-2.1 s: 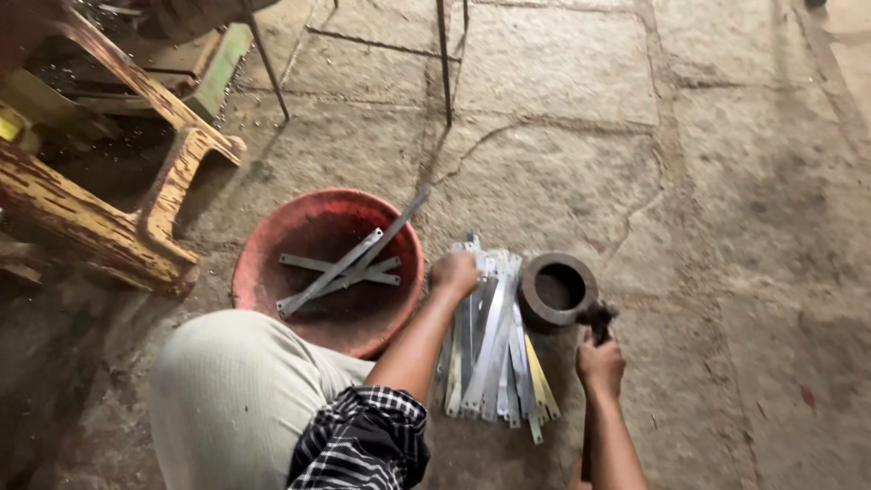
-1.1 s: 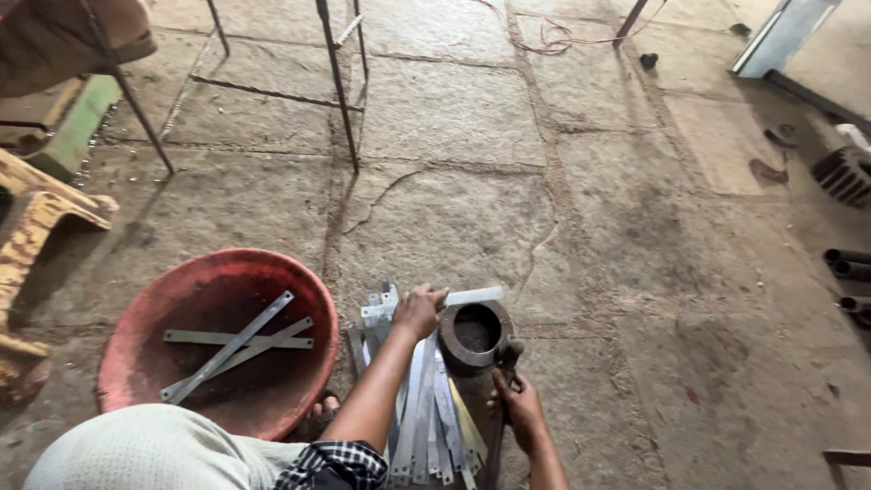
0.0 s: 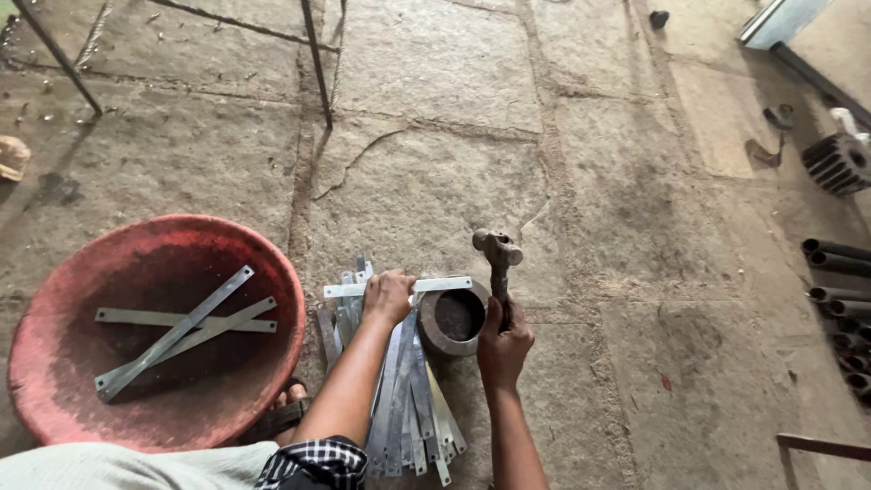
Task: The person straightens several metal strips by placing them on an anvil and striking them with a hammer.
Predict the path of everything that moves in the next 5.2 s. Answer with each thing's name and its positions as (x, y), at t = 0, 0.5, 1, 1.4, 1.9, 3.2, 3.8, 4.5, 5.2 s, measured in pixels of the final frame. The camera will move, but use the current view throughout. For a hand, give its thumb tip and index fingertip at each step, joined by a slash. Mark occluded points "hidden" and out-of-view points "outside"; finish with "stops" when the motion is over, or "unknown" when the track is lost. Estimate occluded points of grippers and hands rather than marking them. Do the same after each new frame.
ball-peen hammer: (499, 293) (504, 296) (482, 321) (524, 317) (517, 300) (482, 349) (486, 361) (484, 357) (473, 372)
flat metal strip with holes: (397, 287) (398, 284) (394, 291) (397, 231) (390, 267) (358, 325) hidden hidden hidden
flat metal strip with holes: (177, 332) (177, 332) (177, 332) (177, 332) (177, 332) (177, 332) (177, 332) (195, 364) (388, 283)
left hand: (403, 292)/(412, 290) (407, 289)/(412, 286) (401, 293)/(408, 289) (407, 229)/(402, 224) (395, 261)/(376, 259) (370, 313)/(355, 307) (362, 347)/(358, 344) (213, 341)/(213, 337) (407, 279)/(406, 267)
right hand: (495, 303)/(496, 301) (499, 305)/(501, 301) (482, 326)/(480, 331) (518, 320)/(524, 319) (512, 310)/(519, 301) (482, 359)/(486, 355) (483, 370)/(490, 363) (450, 349)/(464, 338) (471, 385)/(479, 377)

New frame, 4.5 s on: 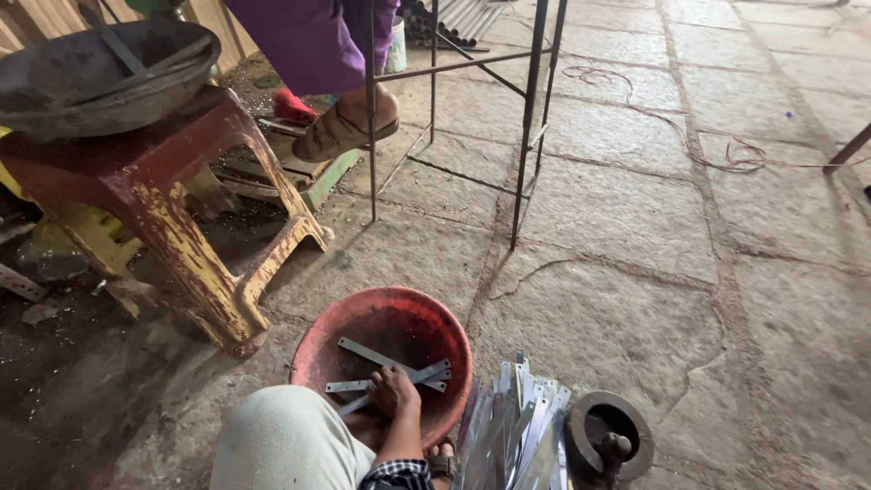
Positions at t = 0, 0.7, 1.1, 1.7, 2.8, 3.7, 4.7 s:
ball-peen hammer: (611, 470) (597, 483) (632, 449) (638, 424) (658, 447) (651, 404) (645, 405)
flat metal strip with holes: (386, 381) (535, 359) (547, 372) (546, 365) (566, 335) (551, 356) (548, 355)
left hand: (396, 373)/(395, 371) (548, 366)/(549, 356) (559, 384)/(562, 375) (557, 382)/(559, 373) (571, 346)/(566, 343) (548, 356)/(541, 352) (544, 354)/(537, 352)
right hand: (577, 447)/(592, 445) outside (627, 458)/(640, 449) (634, 436)/(648, 414) (651, 455)/(671, 439) (644, 423)/(659, 402) (632, 425)/(645, 407)

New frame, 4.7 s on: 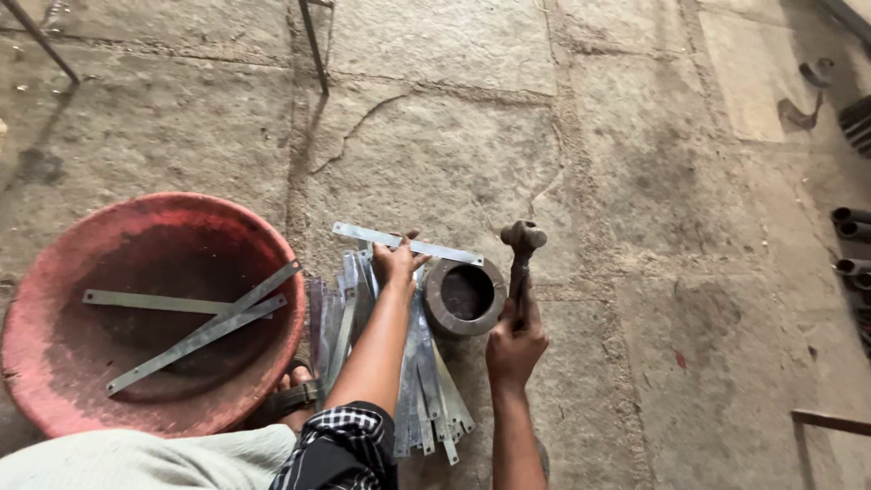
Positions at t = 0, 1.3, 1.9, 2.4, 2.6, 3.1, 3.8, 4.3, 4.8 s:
ball-peen hammer: (519, 282) (508, 330) (490, 337) (491, 335) (488, 337) (486, 337) (496, 326) (508, 280) (529, 261)
flat metal strip with holes: (408, 245) (358, 314) hidden hidden hidden hidden hidden hidden hidden
flat metal strip with holes: (196, 344) (196, 344) (196, 344) (196, 344) (214, 339) (223, 329) (427, 244) (417, 248) (415, 247)
left hand: (405, 238)/(397, 236) (380, 330)/(358, 307) (427, 368)/(362, 340) (275, 277)/(259, 267) (262, 323)/(247, 311) (228, 303)/(228, 301) (446, 246)/(453, 238) (438, 255)/(449, 246) (437, 255)/(450, 245)
right hand: (508, 308)/(519, 284) (503, 349)/(514, 325) (490, 358)/(497, 333) (487, 358)/(497, 328) (484, 356)/(495, 329) (485, 356)/(491, 339) (490, 331)/(489, 331) (505, 282)/(514, 263) (527, 267)/(542, 241)

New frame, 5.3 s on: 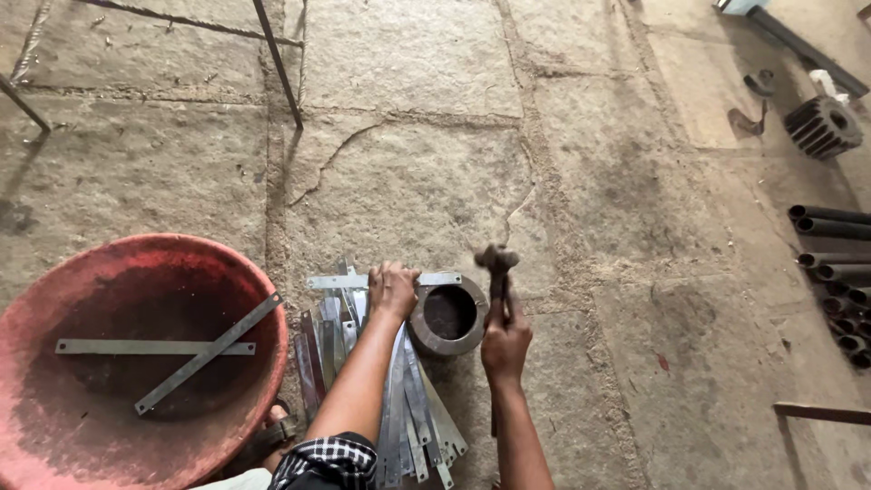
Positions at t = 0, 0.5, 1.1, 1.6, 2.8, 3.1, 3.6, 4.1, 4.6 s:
ball-peen hammer: (497, 299) (494, 307) (473, 305) (507, 313) (515, 317) (516, 318) (471, 313) (481, 296) (477, 306)
flat metal strip with holes: (385, 280) (383, 282) (385, 275) (387, 269) (388, 197) (384, 258) (380, 272) stops
left hand: (409, 287)/(419, 277) (413, 279)/(420, 274) (411, 281)/(419, 271) (399, 273)/(429, 266) (393, 213)/(404, 200) (384, 247)/(375, 240) (372, 258)/(367, 260) (393, 267)/(376, 262) (392, 269)/(372, 265)
right hand: (498, 298)/(508, 279) (495, 306)/(504, 288) (474, 313)/(483, 294) (504, 308)/(516, 294) (510, 314)/(523, 297) (511, 315)/(525, 298) (469, 317)/(478, 294) (477, 298)/(487, 276) (474, 308)/(482, 290)

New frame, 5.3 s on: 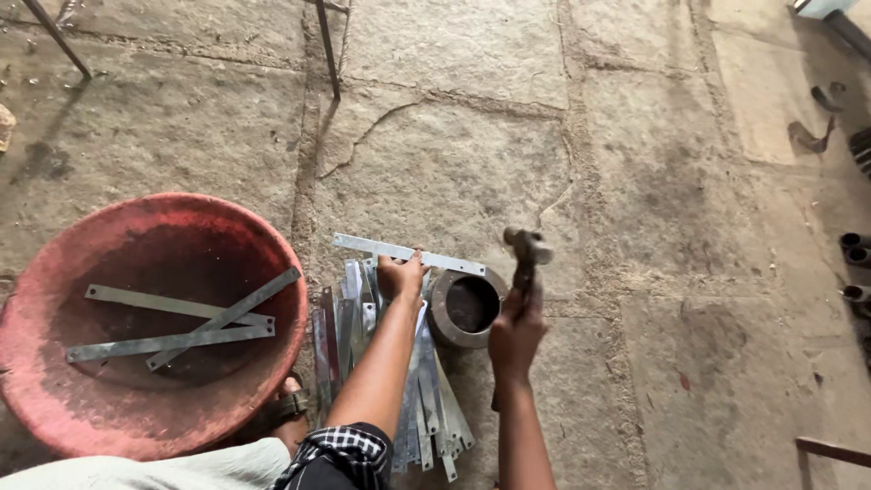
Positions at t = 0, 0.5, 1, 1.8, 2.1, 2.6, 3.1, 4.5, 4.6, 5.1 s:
ball-peen hammer: (521, 289) (500, 294) (491, 299) (532, 307) (518, 292) (492, 303) (493, 342) (489, 359) (489, 360) (524, 338)
flat metal strip with holes: (408, 255) (404, 256) (409, 255) (406, 245) (407, 249) (405, 250) (375, 323) hidden hidden hidden
flat metal strip with holes: (170, 342) (170, 342) (170, 342) (170, 342) (170, 342) (170, 342) (170, 342) (364, 287) (402, 283) (408, 277)
left hand: (417, 251)/(399, 252) (416, 250)/(399, 254) (425, 250)/(406, 253) (416, 241)/(395, 238) (417, 245)/(391, 241) (413, 244)/(386, 241) (380, 317)/(368, 310) (398, 257)/(405, 245) (447, 269)/(444, 260) (455, 278)/(449, 272)
right hand: (510, 293)/(517, 277) (502, 302)/(508, 285) (486, 299)/(495, 284) (526, 304)/(543, 283) (512, 300)/(524, 274) (493, 311)/(499, 296) (492, 348)/(499, 326) (483, 367)/(497, 346) (484, 371)/(497, 349) (514, 322)/(519, 319)

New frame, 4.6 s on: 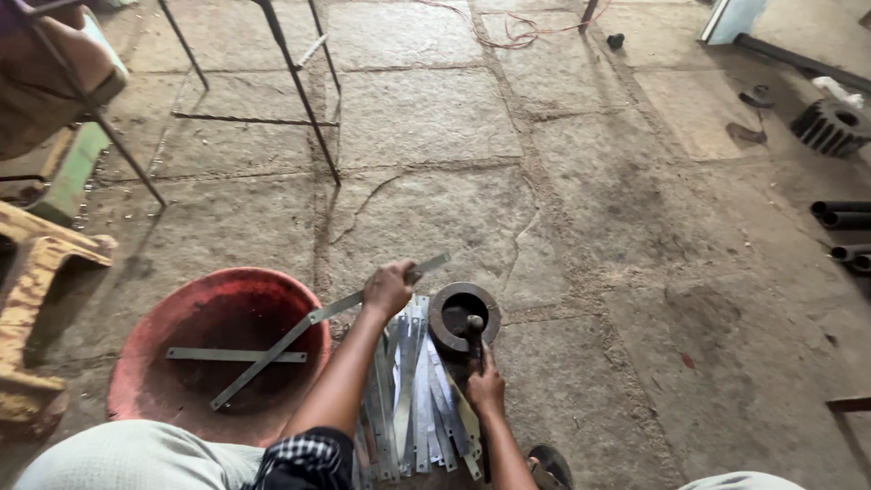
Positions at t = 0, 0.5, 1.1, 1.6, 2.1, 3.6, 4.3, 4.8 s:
ball-peen hammer: (478, 353) (486, 315) (471, 286) (468, 282) (469, 293) (478, 295) (494, 292) (482, 290)
flat metal strip with holes: (380, 289) (392, 292) (394, 296) (392, 298) (393, 299) (388, 289) (387, 236) (394, 278)
left hand: (415, 273)/(413, 268) (432, 287)/(428, 285) (436, 288)/(430, 286) (434, 289)/(427, 290) (435, 291)/(428, 289) (422, 291)/(431, 278) (372, 221)/(373, 222) (372, 276)/(361, 275)
right hand: (474, 362)/(484, 343) (474, 302)/(481, 302) (462, 270)/(467, 266) (462, 266)/(467, 261) (461, 277)/(476, 280) (465, 290)/(475, 287) (489, 275)/(484, 287) (476, 277)/(478, 291)

